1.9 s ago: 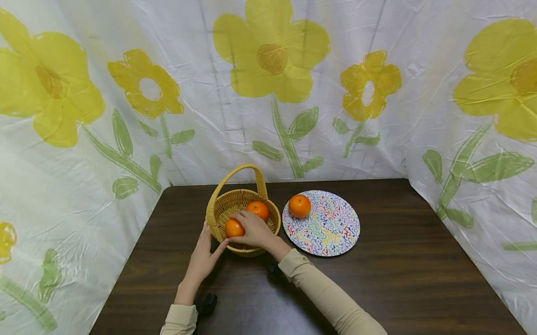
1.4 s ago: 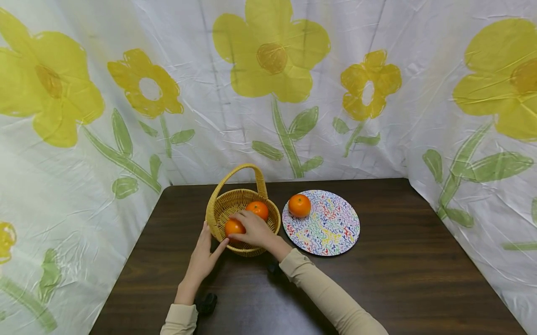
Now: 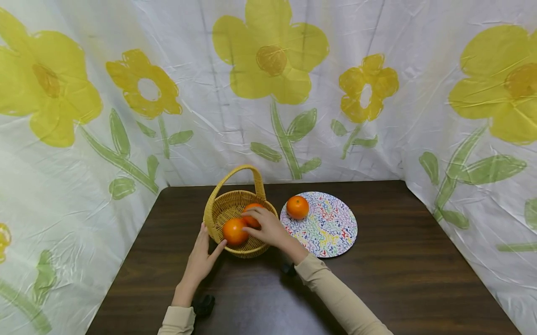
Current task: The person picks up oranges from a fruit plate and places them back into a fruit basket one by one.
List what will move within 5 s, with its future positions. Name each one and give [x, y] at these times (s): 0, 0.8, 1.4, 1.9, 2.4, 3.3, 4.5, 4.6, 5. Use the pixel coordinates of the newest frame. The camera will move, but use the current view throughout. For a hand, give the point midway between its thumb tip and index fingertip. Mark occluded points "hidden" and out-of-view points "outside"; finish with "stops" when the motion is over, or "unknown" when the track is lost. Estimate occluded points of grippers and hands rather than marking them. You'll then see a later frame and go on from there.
right hand: [238, 223] [250, 219] [261, 218] [270, 215] [281, 212] [289, 206] stops

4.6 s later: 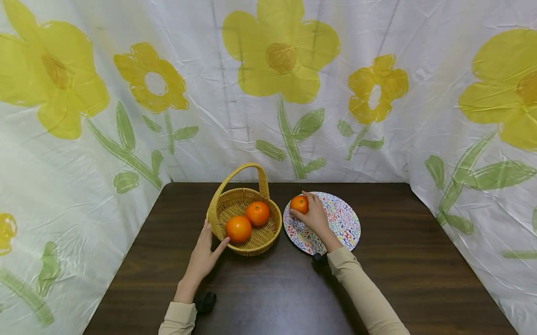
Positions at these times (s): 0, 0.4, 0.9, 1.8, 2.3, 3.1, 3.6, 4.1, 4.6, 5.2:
orange with a small stem mark: [300, 206] [300, 206] [301, 206] [297, 202] [289, 201] [274, 210] [267, 216] [264, 221] [262, 226] [260, 230]
right hand: [293, 201] [293, 202] [293, 202] [290, 198] [282, 197] [265, 207] [258, 213] [255, 218] [253, 223] [251, 227]

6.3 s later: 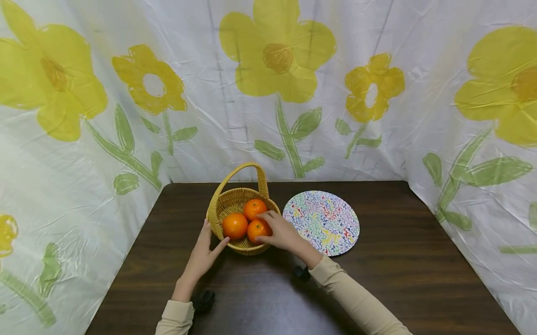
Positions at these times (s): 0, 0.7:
right hand: [252, 228] [264, 218]

